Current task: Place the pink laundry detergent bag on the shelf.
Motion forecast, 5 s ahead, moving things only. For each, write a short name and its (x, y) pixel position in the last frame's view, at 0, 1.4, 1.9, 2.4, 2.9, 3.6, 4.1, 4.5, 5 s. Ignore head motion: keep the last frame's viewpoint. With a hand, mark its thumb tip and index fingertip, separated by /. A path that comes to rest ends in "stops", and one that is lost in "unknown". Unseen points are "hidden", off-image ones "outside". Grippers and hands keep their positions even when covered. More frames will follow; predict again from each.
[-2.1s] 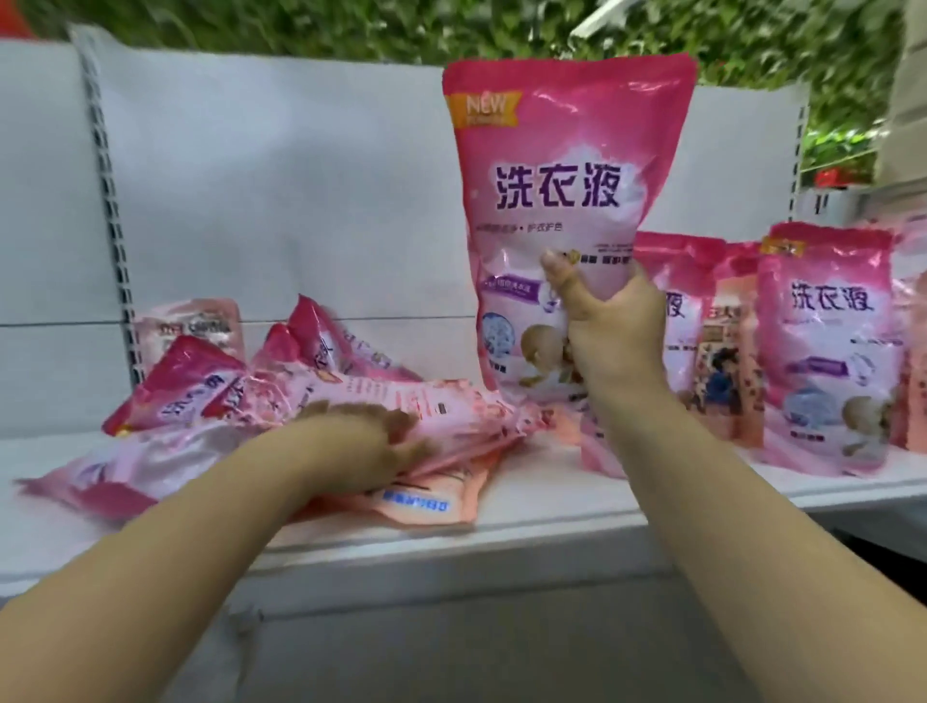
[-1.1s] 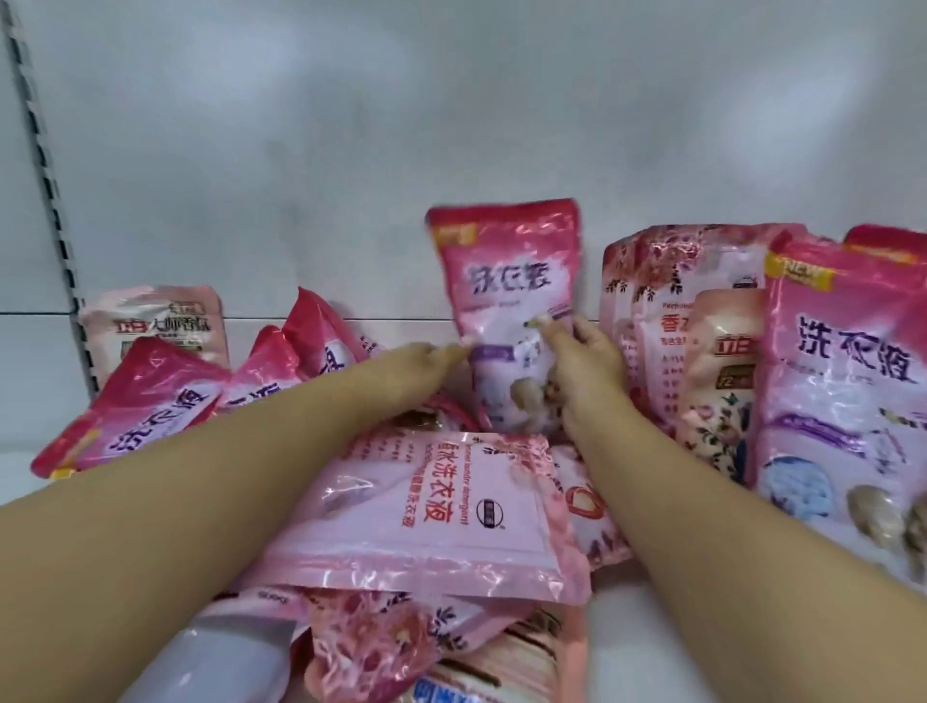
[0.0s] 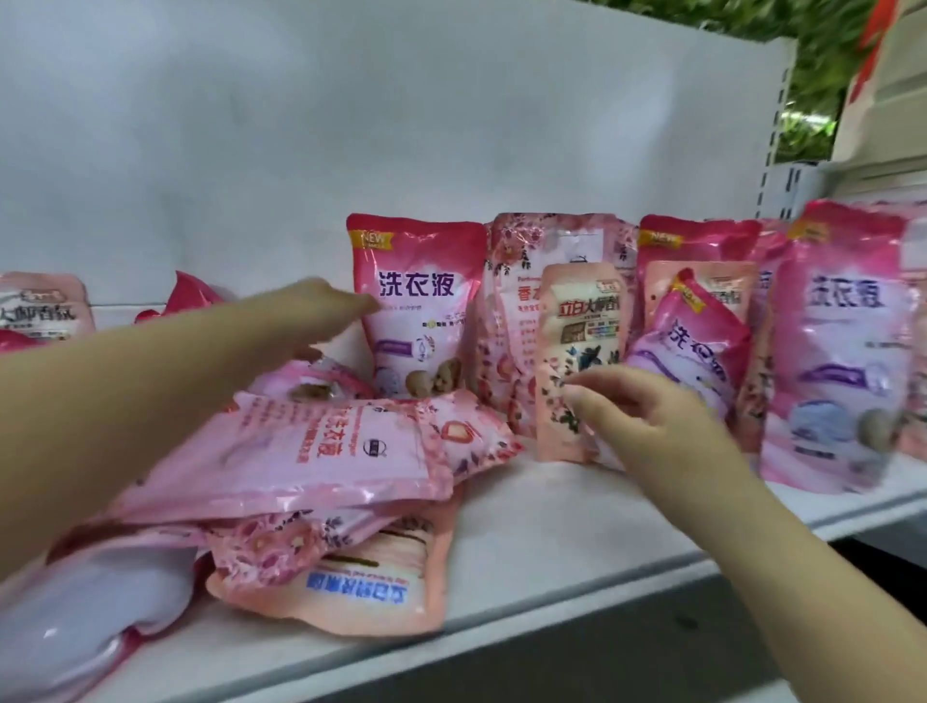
hot pink detergent bag: (684, 355) (633, 348) (653, 339) (654, 349) (646, 347) (654, 348) stops
peach illustrated detergent pouch: (917, 377) (917, 377) (917, 377) (917, 377) (917, 377) (917, 377) outside outside outside
left hand: (384, 296)/(357, 318) (628, 390)/(625, 382) (645, 430)/(605, 352) (702, 477)/(608, 381) (660, 426)/(606, 383) (786, 490)/(735, 369) (870, 568)/(804, 514) (871, 558)/(817, 499) (885, 571)/(825, 491)
right hand: (550, 383)/(543, 380) (676, 419)/(718, 346) (659, 412)/(659, 387) (659, 412)/(660, 404) (687, 427)/(671, 410) outside/(916, 378) outside (910, 412)/outside (915, 415)/outside

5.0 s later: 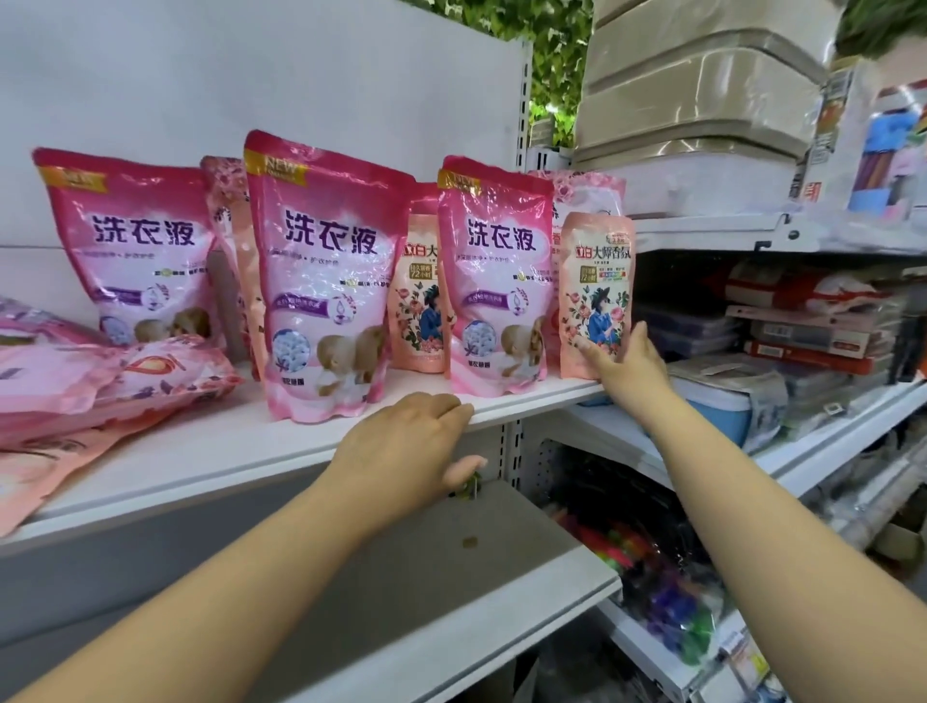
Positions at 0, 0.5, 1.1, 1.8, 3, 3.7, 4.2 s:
light pink floral detergent pouch: (123, 399) (123, 399) (56, 409) (64, 416) (93, 243) (14, 191) (82, 241)
light pink floral detergent pouch: (41, 380) (41, 380) outside outside outside stops
left hand: (493, 438)/(479, 390) (298, 332)/(302, 325) outside outside outside outside (69, 369)/(99, 356)
right hand: (576, 337)/(636, 317) (397, 327)/(406, 340) (71, 362)/(169, 339) outside/(87, 354) (142, 126)/(164, 200) (1, 133)/(34, 161) (106, 217)/(111, 234)

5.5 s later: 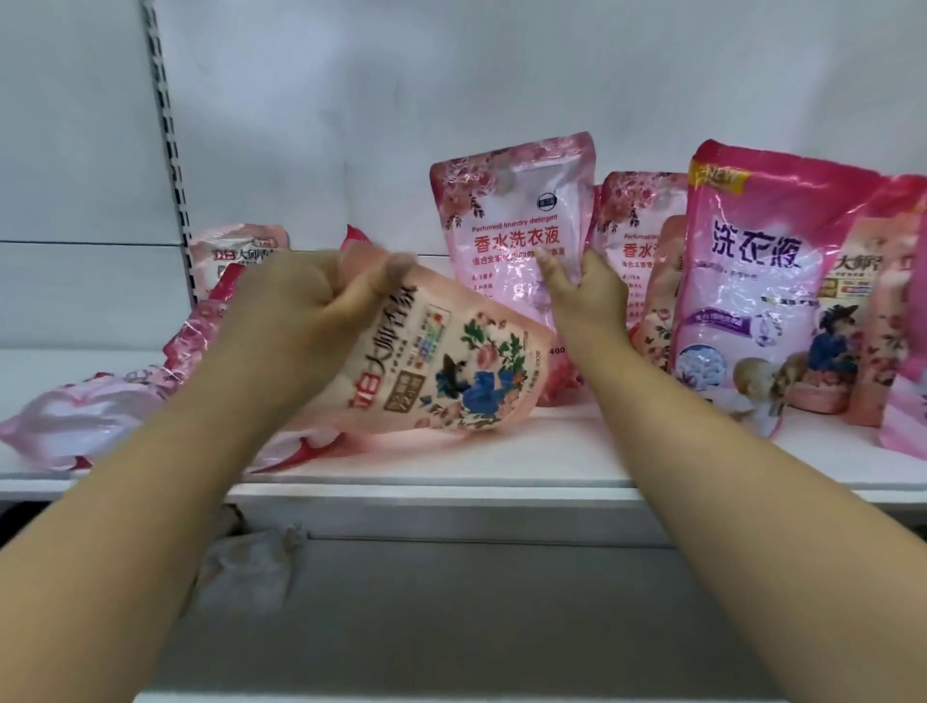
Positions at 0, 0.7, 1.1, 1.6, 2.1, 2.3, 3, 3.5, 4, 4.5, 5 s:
hot pink detergent bag: (753, 287) (753, 287) (753, 287) (753, 287) (753, 287) (753, 287) (753, 287) (753, 287) (753, 287) (790, 335) (762, 348)
light pink floral detergent pouch: (519, 261) (536, 281) (538, 278) (542, 191) stops
peach illustrated detergent pouch: (427, 355) (422, 319) (426, 317) (495, 310) (549, 322) (548, 319) (553, 310) stops
left hand: (422, 251)/(382, 327) (456, 195)/(429, 216) (499, 223)/(420, 205) (573, 173)/(519, 157) (546, 280)/(545, 305) (533, 289)/(526, 304) (385, 304)/(358, 286) (371, 385)/(352, 347) (539, 414)/(526, 385) (730, 319)/(682, 354) (712, 347)/(667, 374)
right hand: (538, 244)/(555, 278) (521, 287)/(553, 261) (533, 259)/(613, 221) (505, 328)/(518, 300) (552, 318)/(555, 305) (539, 366)/(543, 336) (515, 351)/(564, 267) (400, 352)/(430, 358) (594, 363)/(603, 390) (714, 382)/(750, 327) (763, 370)/(791, 333)

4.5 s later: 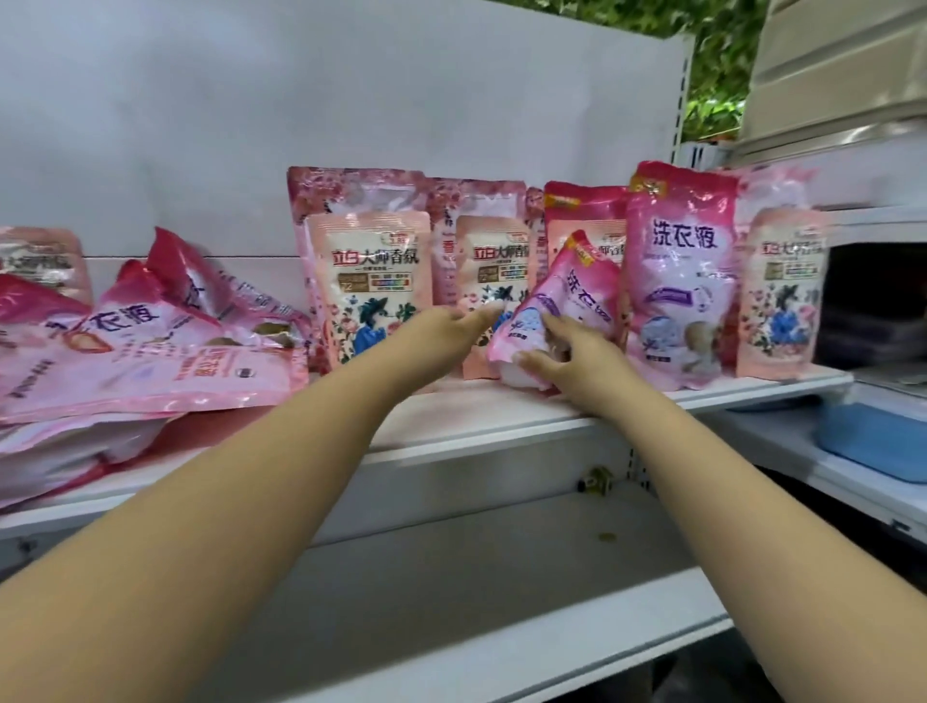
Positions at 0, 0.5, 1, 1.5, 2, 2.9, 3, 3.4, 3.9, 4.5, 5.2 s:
hot pink detergent bag: (559, 309) (545, 320) (540, 309) (564, 220) (527, 276) (514, 264) (525, 246) (500, 272) (513, 275) (523, 276) (499, 269)
left hand: (509, 298)/(489, 331) (513, 324)/(487, 351) (518, 286)/(500, 323) (510, 270)/(507, 270) (523, 324)/(476, 281) (517, 348)/(458, 283) (515, 332)/(457, 269) (511, 342)/(464, 302) (520, 355)/(460, 302) (531, 354)/(466, 313) (513, 334)/(477, 302)
right hand: (512, 351)/(539, 306) (544, 337)/(566, 308) (558, 274)/(547, 291) (561, 206)/(579, 179) (504, 281)/(517, 299) (494, 306)/(505, 287) (498, 298)/(516, 279) (489, 301)/(512, 274) (502, 291)/(507, 274) (535, 267)/(527, 277) (543, 368)/(543, 376)

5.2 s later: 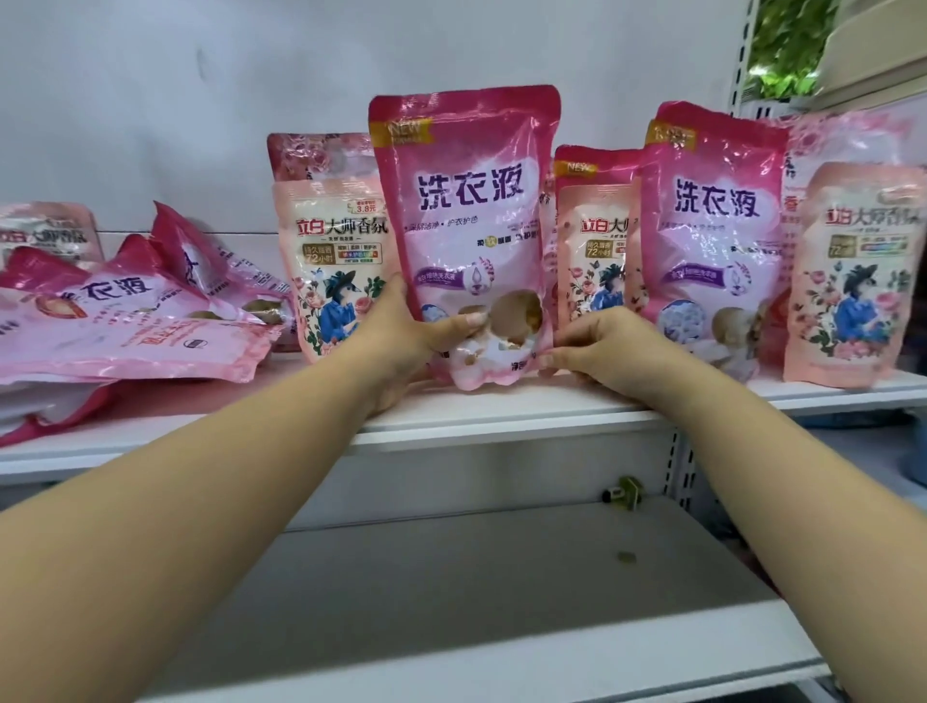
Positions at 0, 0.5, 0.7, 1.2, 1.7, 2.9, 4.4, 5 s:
hot pink detergent bag: (471, 236) (470, 244) (484, 246) (498, 250) (478, 239) (504, 252) (481, 235) (481, 235)
light pink floral detergent pouch: (101, 345) (101, 345) (101, 345) (101, 345) (101, 345) (101, 345) (67, 329) (56, 160)
left hand: (490, 314)/(454, 276) (498, 316)/(465, 274) (506, 317)/(459, 275) (492, 302)/(479, 315) (495, 318)/(479, 301) (486, 313)/(463, 311) outside/(33, 315) outside/(42, 148)
right hand: (529, 356)/(529, 364) (542, 354)/(547, 365) (536, 351)/(538, 369) (483, 353)/(510, 320) (505, 337)/(509, 296) (492, 341)/(518, 295) (199, 327)/(205, 330) (40, 2)/outside

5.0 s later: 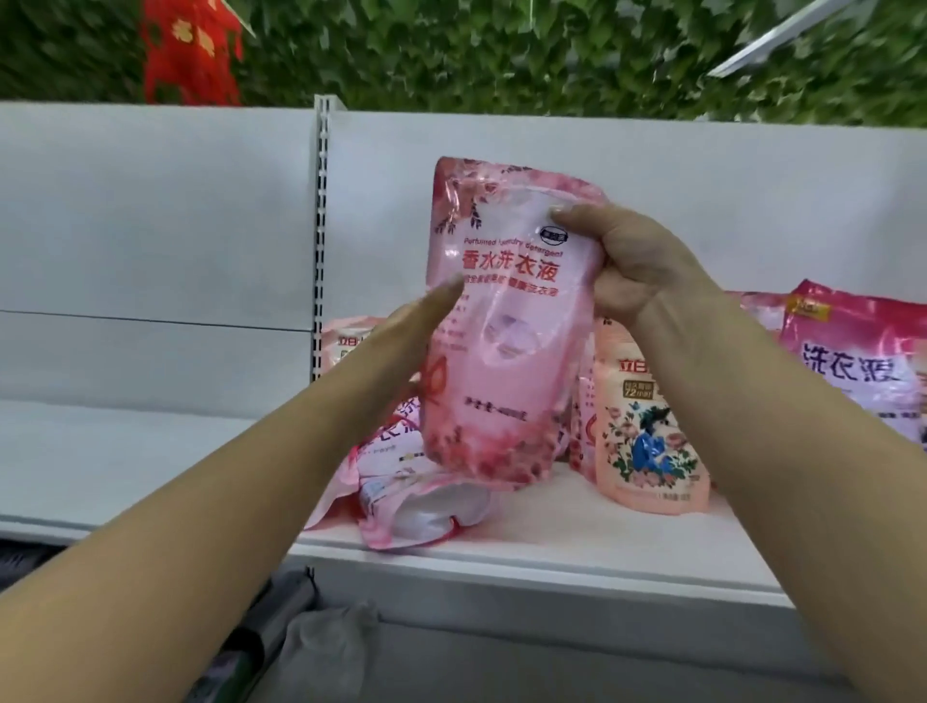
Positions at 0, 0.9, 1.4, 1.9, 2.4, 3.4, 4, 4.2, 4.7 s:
light pink floral detergent pouch: (504, 322) (657, 404) (678, 399) (678, 394) (694, 396) stops
hot pink detergent bag: (457, 403) (457, 403) (457, 403) (457, 403) (457, 403) (469, 410) (459, 361) (534, 355) (529, 386)
left hand: (481, 278)/(479, 308) (650, 398)/(654, 410) (692, 407)/(672, 412) (703, 425)/(674, 415) (566, 439)/(533, 429) (446, 472)/(420, 480) (459, 283)/(433, 300) (556, 284)/(525, 280) (482, 293)/(503, 333)
right hand: (534, 223)/(527, 198) (688, 427)/(662, 425) (707, 425)/(701, 406) (708, 421)/(707, 400) (697, 470)/(707, 412) (458, 409)/(488, 421) (480, 386)/(502, 393) (552, 353)/(559, 370) (561, 377)/(553, 368)

